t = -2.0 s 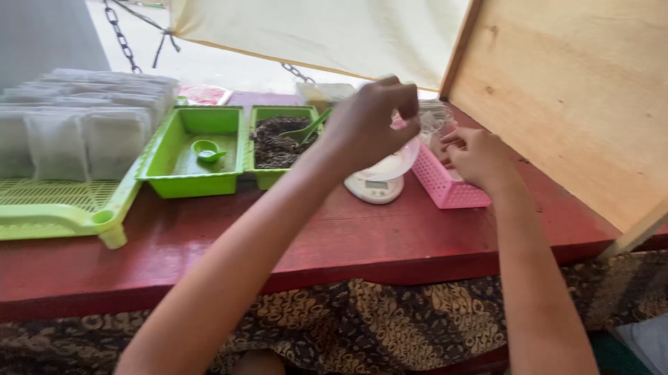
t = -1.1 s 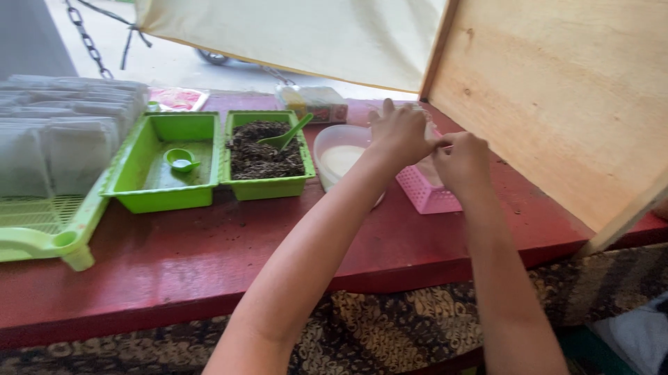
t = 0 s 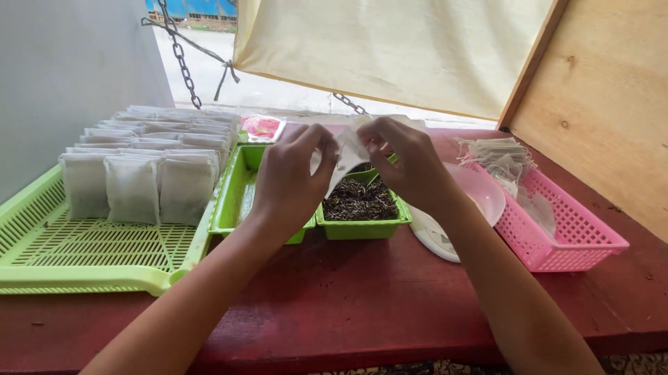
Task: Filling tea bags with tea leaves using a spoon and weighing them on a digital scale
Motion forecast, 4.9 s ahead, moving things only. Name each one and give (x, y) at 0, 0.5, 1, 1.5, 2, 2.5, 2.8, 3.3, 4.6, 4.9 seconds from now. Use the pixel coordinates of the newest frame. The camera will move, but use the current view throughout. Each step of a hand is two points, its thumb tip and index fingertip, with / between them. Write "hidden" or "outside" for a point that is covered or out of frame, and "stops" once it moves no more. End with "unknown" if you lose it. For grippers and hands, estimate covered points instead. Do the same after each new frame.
white translucent tea bag: (345, 156) (339, 172) (336, 153) (334, 162) (343, 166) (341, 176) (343, 172) (346, 179) (345, 184) (339, 180)
left hand: (334, 149)/(332, 150) (319, 154)/(325, 152) (323, 161)/(318, 146) (351, 176)/(336, 178) (337, 169)/(331, 174) (353, 179)/(348, 150) (368, 181)/(331, 119) (357, 204)/(345, 155) (353, 200)/(347, 165) (346, 195)/(342, 161)
right hand: (369, 147)/(361, 143) (356, 163)/(355, 158) (358, 157)/(363, 141) (344, 171)/(354, 152) (354, 162)/(358, 157) (354, 168)/(347, 157) (356, 162)/(349, 154) (359, 175)/(352, 165) (360, 181)/(355, 174) (383, 147)/(376, 137)

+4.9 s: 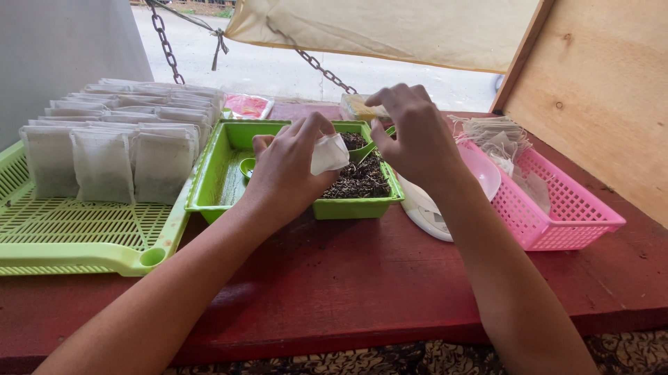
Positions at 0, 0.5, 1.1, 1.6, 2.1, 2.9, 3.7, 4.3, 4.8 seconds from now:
white translucent tea bag: (328, 155) (317, 146) (300, 131) (299, 130) (302, 134) (311, 142) (315, 148) (318, 149) (319, 151)
green plastic spoon: (372, 146) (361, 144) (337, 123) (341, 124) (340, 123) (371, 125) (366, 147) (370, 151) (375, 146)
left hand: (335, 172)/(331, 134) (333, 158)/(319, 132) (314, 128)/(297, 120) (313, 131)/(296, 122) (315, 136)/(298, 125) (323, 151)/(304, 135) (326, 160)/(311, 141) (344, 163)/(318, 140) (342, 166)/(321, 141)
right hand: (375, 120)/(367, 109) (385, 138)/(379, 130) (360, 124)/(351, 116) (361, 127)/(350, 109) (368, 127)/(356, 111) (387, 127)/(385, 126) (385, 136)/(372, 126) (382, 136)/(376, 144) (394, 126)/(389, 139)

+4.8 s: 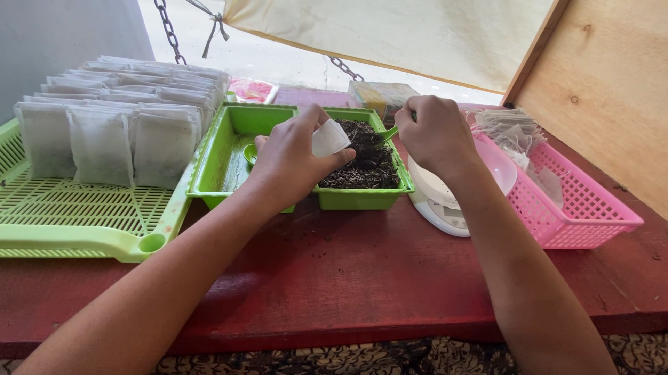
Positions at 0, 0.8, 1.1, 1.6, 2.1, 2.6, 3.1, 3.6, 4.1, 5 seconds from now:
white translucent tea bag: (329, 139) (330, 145) (334, 146) (334, 145) (326, 130) (311, 114) (315, 128) (328, 131) (334, 122) (347, 85)
green plastic spoon: (386, 135) (391, 123) (383, 131) (367, 127) (352, 111) (366, 68) (376, 110) (369, 140) (359, 147) (359, 147)
left hand: (352, 154)/(330, 128) (351, 166)/(335, 133) (355, 167)/(338, 136) (354, 163)/(336, 133) (349, 144)/(327, 132) (328, 107)/(316, 113) (326, 107)/(334, 104) (327, 108)/(336, 81) (325, 98)/(336, 67) (338, 123)/(329, 106)
right hand: (407, 115)/(401, 128) (421, 97)/(411, 114) (406, 100)/(398, 117) (374, 114)/(363, 101) (353, 113)/(369, 105) (394, 74)/(413, 85) (387, 103)/(403, 101) (388, 128)/(392, 126) (352, 132)/(356, 137) (356, 114)/(362, 116)

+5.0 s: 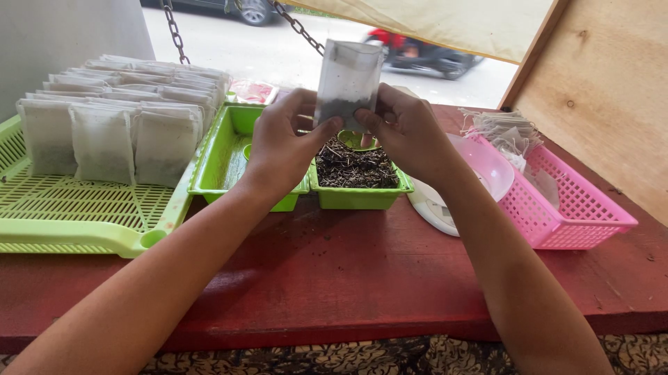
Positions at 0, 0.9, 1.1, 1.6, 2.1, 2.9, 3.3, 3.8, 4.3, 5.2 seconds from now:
white translucent tea bag: (348, 85) (345, 84) (342, 83) (346, 99) (350, 98) (342, 104) (340, 106) (342, 118) (352, 108) (358, 101)
left hand: (338, 123)/(329, 106) (331, 117)/(330, 109) (328, 113)/(333, 106) (334, 115)/(336, 108) (335, 111)/(331, 107) (332, 112)/(328, 107) (342, 111)/(339, 90) (333, 119)/(334, 105) (338, 118)/(336, 110) (343, 114)/(336, 113)
right hand: (356, 114)/(361, 116) (339, 123)/(348, 105) (351, 114)/(354, 106) (348, 113)/(345, 105) (347, 104)/(351, 108) (343, 117)/(344, 102) (342, 117)/(344, 110) (349, 117)/(346, 111) (357, 109)/(356, 101) (362, 98)/(354, 94)

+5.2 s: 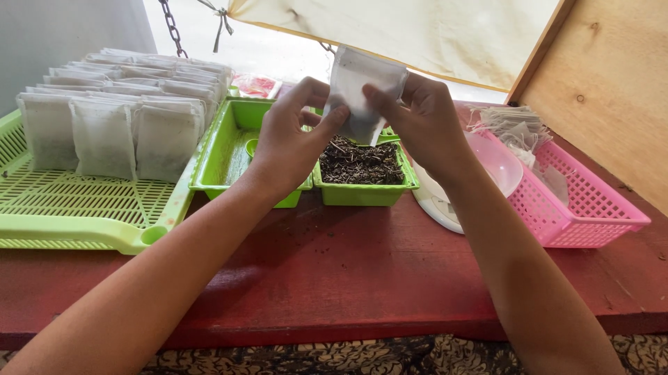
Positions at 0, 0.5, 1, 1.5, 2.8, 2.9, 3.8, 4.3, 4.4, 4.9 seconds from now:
white translucent tea bag: (362, 95) (354, 88) (357, 95) (356, 95) (357, 82) (360, 79) (349, 69) (352, 88) stops
right hand: (366, 91)/(358, 88) (370, 85)/(365, 100) (366, 93)/(362, 82) (365, 91)/(379, 89) (352, 104)/(358, 112) (354, 101)/(360, 109) (352, 105)/(356, 119) (354, 100)/(360, 102) stops

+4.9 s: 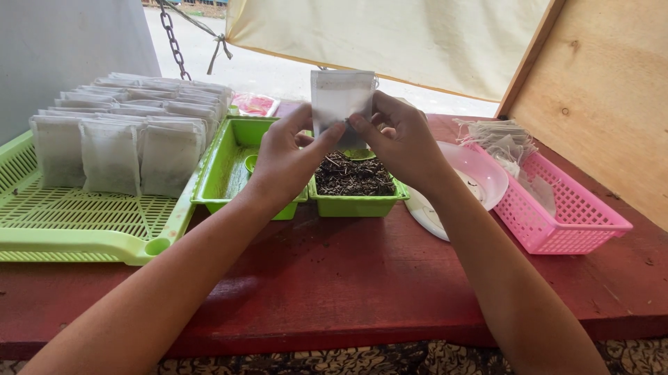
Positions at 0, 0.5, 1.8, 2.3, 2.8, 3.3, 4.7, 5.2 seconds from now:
white translucent tea bag: (341, 108) (337, 118) (350, 108) (347, 100) (348, 100) (346, 102) (345, 93) (335, 128)
left hand: (342, 128)/(338, 118) (330, 127)/(326, 109) (340, 126)/(335, 116) (328, 122)/(332, 119) (325, 120)/(323, 111) (327, 123)/(321, 117) (342, 128)/(331, 113) (336, 133)/(328, 121)
right hand: (349, 118)/(354, 119) (345, 124)/(341, 114) (345, 116)/(352, 113) (360, 113)/(352, 108) (357, 114)/(353, 109) (347, 128)/(347, 126) (342, 134)/(346, 123) (348, 121)/(358, 125)

